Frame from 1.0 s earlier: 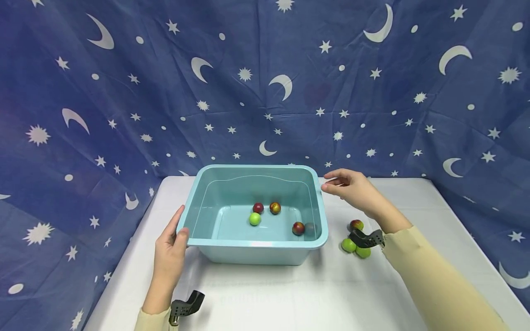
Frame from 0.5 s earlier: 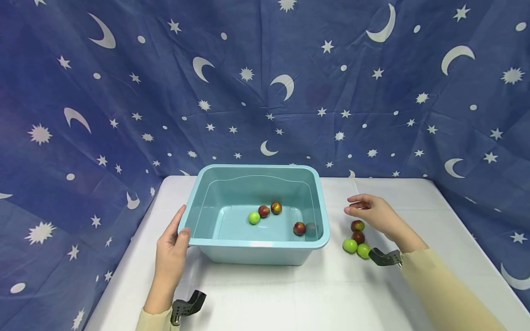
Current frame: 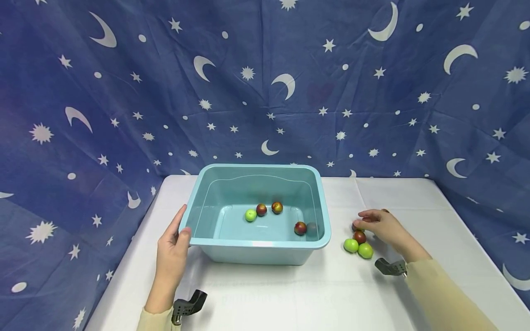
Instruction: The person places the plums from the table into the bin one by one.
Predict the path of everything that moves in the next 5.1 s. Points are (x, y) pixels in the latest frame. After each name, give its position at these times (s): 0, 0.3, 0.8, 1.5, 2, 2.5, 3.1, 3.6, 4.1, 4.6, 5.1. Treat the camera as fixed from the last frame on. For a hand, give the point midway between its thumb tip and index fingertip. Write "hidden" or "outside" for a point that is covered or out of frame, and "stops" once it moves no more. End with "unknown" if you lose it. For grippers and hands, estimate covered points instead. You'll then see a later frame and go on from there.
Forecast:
red-yellow plum: (358, 227) (358, 226) (361, 224) (361, 223) (364, 214) (360, 193) (355, 190) stops
right hand: (355, 218) (356, 222) (358, 223) (360, 222) (362, 212) (358, 192) (353, 189) stops

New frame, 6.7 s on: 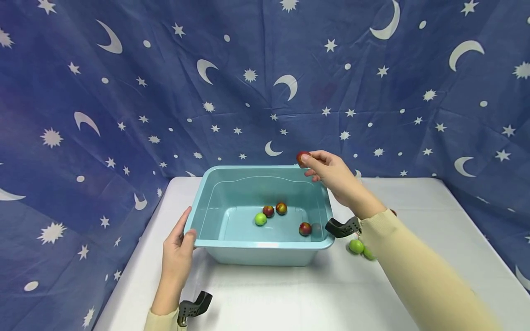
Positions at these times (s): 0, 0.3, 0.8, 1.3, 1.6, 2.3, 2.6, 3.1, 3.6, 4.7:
red-yellow plum: (304, 159) (285, 164) (270, 184) (269, 195) (269, 195) hidden hidden hidden hidden hidden
right hand: (300, 159) (282, 164) (270, 186) (269, 197) (268, 198) (288, 177) (312, 169) (351, 181) (375, 194) unknown

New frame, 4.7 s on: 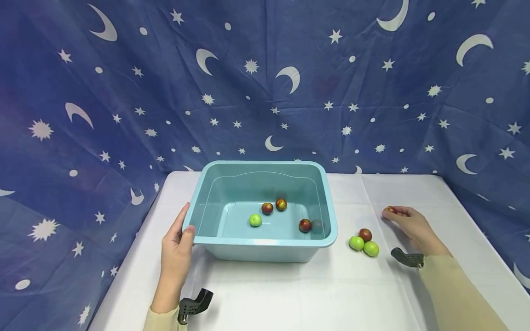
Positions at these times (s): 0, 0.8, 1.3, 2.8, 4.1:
red-yellow plum: hidden (393, 212) (392, 213) (369, 176) (302, 157)

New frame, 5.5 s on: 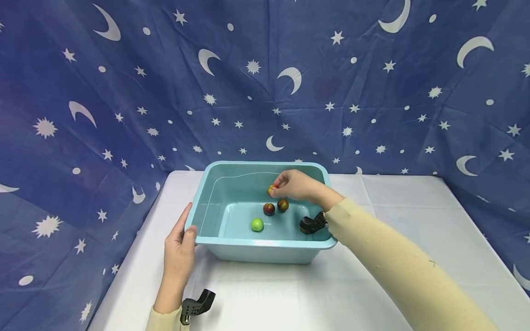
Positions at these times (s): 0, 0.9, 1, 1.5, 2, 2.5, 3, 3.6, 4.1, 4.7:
red-yellow plum: (273, 191) (308, 237) stops
right hand: (272, 191) (273, 190) (273, 188) (294, 174) (330, 172) (357, 188) (363, 210) (362, 228) (360, 234) (363, 229)

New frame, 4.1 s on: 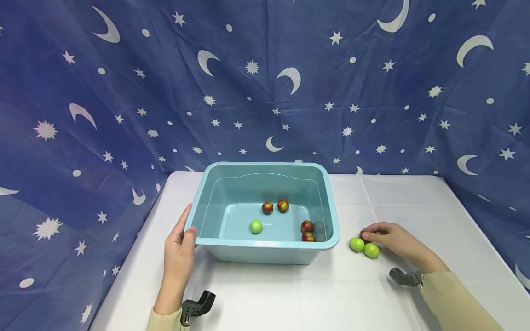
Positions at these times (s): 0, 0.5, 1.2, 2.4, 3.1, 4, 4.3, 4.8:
red-yellow plum: (365, 236) (366, 234) (364, 236) (355, 183) (318, 162) (275, 184) (277, 195) (278, 197)
right hand: (361, 234) (363, 229) (361, 232) (353, 183) (314, 163) (274, 183) (274, 195) (276, 198)

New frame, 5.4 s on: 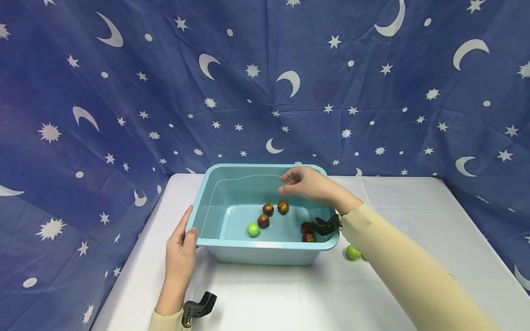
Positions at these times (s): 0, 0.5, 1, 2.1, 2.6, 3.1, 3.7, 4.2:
green plum: (369, 254) (369, 254) (369, 254) (369, 253) (369, 252) (370, 251) (373, 240) (368, 222)
right hand: (280, 186) (313, 176) (348, 200) (368, 248) (367, 251) (368, 250) (371, 239) (367, 222)

